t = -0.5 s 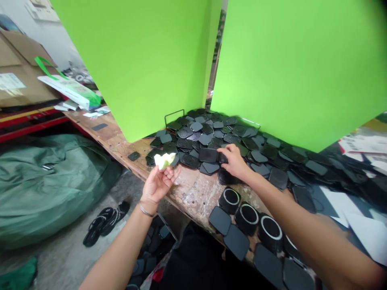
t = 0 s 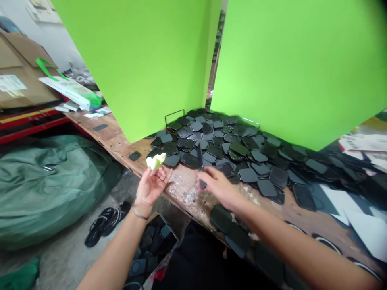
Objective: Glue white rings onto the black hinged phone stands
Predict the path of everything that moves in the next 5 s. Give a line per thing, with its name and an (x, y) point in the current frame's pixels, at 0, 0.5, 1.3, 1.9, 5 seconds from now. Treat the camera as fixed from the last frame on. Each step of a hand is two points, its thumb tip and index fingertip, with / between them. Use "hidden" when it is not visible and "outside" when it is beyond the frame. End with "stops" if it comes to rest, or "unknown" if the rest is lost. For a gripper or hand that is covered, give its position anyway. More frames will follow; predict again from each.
bitten green fruit piece: (156, 162) (166, 156) (172, 154) (177, 154) hidden
black hinged phone stand: (201, 169) (182, 189) stops
black hinged phone stand: hidden hidden (208, 175) (193, 181) (201, 197)
left hand: (152, 166)/(158, 166) (163, 162)/(166, 162) (169, 159)/(169, 160) (174, 158)/(175, 159) unknown
right hand: (198, 174)/(198, 172) (198, 186)/(195, 182) (220, 182)/(209, 172) (211, 188)/(200, 183) (217, 171)/(218, 164)

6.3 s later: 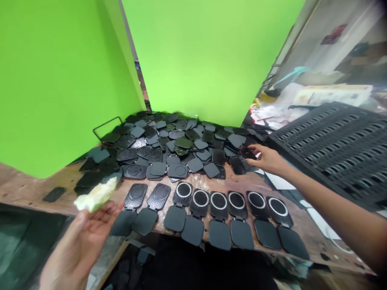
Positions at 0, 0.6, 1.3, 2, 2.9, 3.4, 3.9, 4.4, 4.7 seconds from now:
bitten green fruit piece: (96, 196) (95, 196) (104, 188) (114, 181) (110, 177) (110, 178) (120, 180) (116, 180) (117, 181)
black hinged phone stand: (152, 209) (152, 209) (152, 209) (152, 209) (152, 209) (153, 211) (160, 211) stops
black hinged phone stand: (247, 153) (247, 138) hidden hidden hidden hidden hidden hidden hidden
black hinged phone stand: hidden hidden (178, 169) (174, 166) (178, 131) hidden hidden hidden hidden
black hinged phone stand: hidden hidden hidden hidden (170, 167) (170, 167) (170, 180) (175, 184) (173, 182)
left hand: (88, 202)/(96, 198) (92, 209)/(94, 202) (102, 197)/(101, 200) (111, 188)/(114, 187) (104, 185)/(110, 186) (104, 183)/(111, 182) (115, 186)/(119, 187) (111, 185)/(120, 185) (111, 185)/(120, 185)
right hand: (247, 160)/(247, 150) (241, 140)/(245, 139) (186, 176)/(175, 166) (182, 171)/(171, 164) (177, 135)/(177, 131) (153, 228)/(151, 213) (163, 204)/(165, 205) (163, 190)/(175, 177) (167, 182)/(175, 171)

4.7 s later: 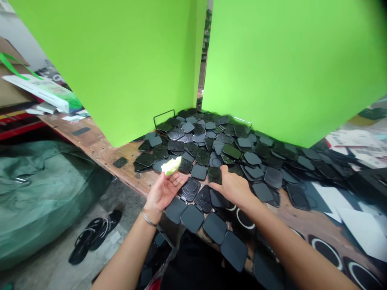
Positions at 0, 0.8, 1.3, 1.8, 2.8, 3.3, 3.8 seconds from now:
bitten green fruit piece: (172, 166) (170, 166) (171, 166) (172, 165) (169, 160) (162, 162) (163, 201)
black hinged phone stand: (216, 184) (214, 128) hidden hidden hidden hidden hidden
black phone stand with white ring: (239, 235) (239, 235) (239, 235) (239, 235) (248, 231) (243, 235) (244, 234)
left hand: (167, 168)/(173, 171) (164, 172)/(173, 171) (164, 172)/(174, 172) (166, 170)/(172, 171) (155, 167)/(174, 165) (150, 162)/(167, 167) (153, 216)/(165, 202)
right hand: (211, 182)/(221, 174) (220, 138)/(225, 135) (204, 180)/(197, 167) (205, 183)/(204, 175) (250, 285)/(242, 250) outside/(282, 261) (238, 262)/(235, 238)

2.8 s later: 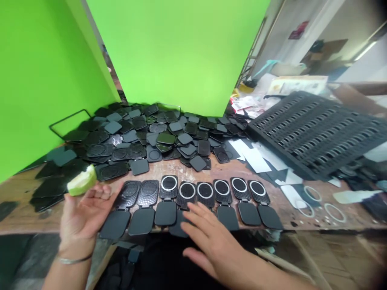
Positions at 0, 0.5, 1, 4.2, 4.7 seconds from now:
bitten green fruit piece: (82, 181) (61, 189) (48, 245) (46, 206) (78, 188)
white glue bottle: (354, 196) hidden hidden hidden (162, 185)
black phone stand with white ring: (184, 208) (185, 213) (186, 211) (196, 211) (196, 211)
left hand: (62, 199)/(90, 184) (32, 199)/(74, 191) (4, 285)/(65, 241) (19, 225)/(50, 225) (68, 192)/(73, 209)
right hand: (186, 254)/(179, 229) (229, 230)/(212, 215) (185, 238)/(178, 220) unknown

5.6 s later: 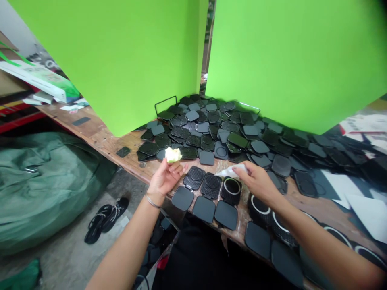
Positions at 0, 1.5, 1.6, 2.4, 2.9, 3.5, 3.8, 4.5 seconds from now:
white glue bottle: (232, 171) (238, 172) (235, 179) (231, 182) (220, 165) (213, 163) (218, 164) (208, 173)
right hand: (234, 168)/(236, 174) (239, 168)/(242, 175) (236, 173)/(239, 180) (230, 178)/(235, 185) (219, 160)/(225, 168) (212, 159)/(218, 165) (217, 161)/(222, 167) (207, 170)/(213, 175)

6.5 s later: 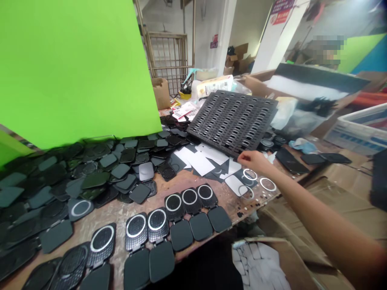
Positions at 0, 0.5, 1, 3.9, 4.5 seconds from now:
white ring: (250, 175) (248, 176) hidden (76, 269) (76, 269)
white ring: (246, 192) hidden hidden (202, 183) outside
right hand: (241, 162)/(241, 164) (249, 198)/(252, 189) unknown

